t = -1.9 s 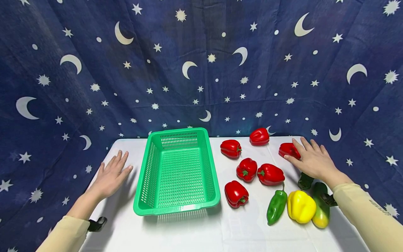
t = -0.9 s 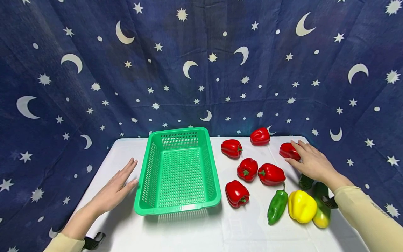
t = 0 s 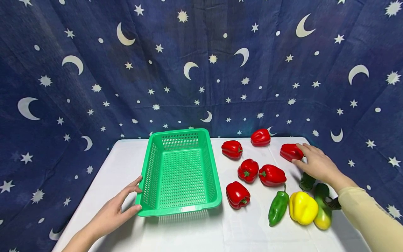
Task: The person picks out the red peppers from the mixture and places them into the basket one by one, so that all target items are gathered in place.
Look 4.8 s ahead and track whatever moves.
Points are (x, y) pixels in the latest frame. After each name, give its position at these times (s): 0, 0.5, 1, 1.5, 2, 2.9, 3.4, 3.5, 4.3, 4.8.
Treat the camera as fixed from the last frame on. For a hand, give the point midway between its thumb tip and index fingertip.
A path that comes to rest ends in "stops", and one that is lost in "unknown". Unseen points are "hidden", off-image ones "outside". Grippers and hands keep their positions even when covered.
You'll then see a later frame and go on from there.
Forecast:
left hand: (141, 200) (140, 208) (142, 208) stops

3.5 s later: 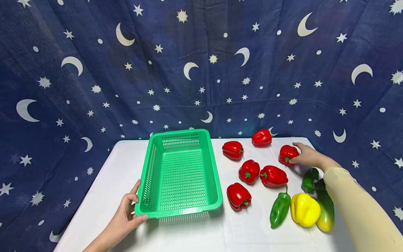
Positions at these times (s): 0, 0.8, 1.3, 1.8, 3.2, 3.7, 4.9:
red bell pepper: (288, 155) (288, 155) (287, 156) (286, 156) (253, 130) (222, 124) (176, 127)
right hand: (295, 153) (293, 155) (292, 155) (291, 154) (255, 128) (223, 122) (177, 125)

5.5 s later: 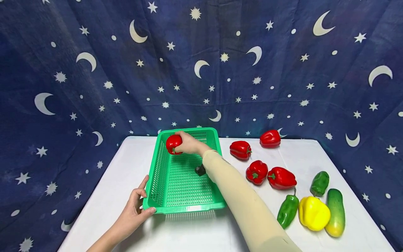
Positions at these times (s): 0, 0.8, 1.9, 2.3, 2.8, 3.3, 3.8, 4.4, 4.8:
red bell pepper: (175, 145) (175, 152) stops
right hand: (176, 142) (177, 150) (177, 153) (177, 154) (181, 153) (185, 149) (195, 143) (221, 136) (236, 142)

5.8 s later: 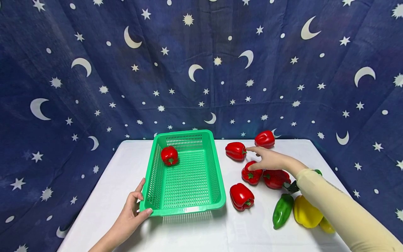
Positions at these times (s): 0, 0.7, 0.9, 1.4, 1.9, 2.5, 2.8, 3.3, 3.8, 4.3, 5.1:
right hand: (249, 159) (254, 167) (254, 169) (254, 169) (252, 165) stops

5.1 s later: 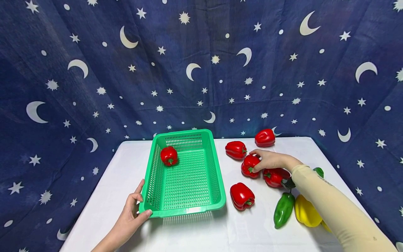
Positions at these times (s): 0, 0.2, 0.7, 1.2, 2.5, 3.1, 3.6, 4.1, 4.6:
red bell pepper: (251, 166) (252, 166) (251, 166) (251, 166) (252, 150) (234, 144) (218, 144) (203, 142) (187, 140)
right hand: (253, 164) (253, 164) (253, 163) (252, 163) (252, 148) (234, 141) (219, 141) (202, 139) (186, 136)

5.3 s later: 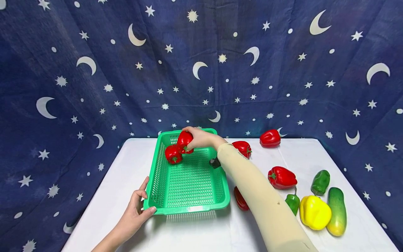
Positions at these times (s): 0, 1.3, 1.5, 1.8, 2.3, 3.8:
red bell pepper: (186, 142) (191, 152) stops
right hand: (186, 140) (191, 150) stops

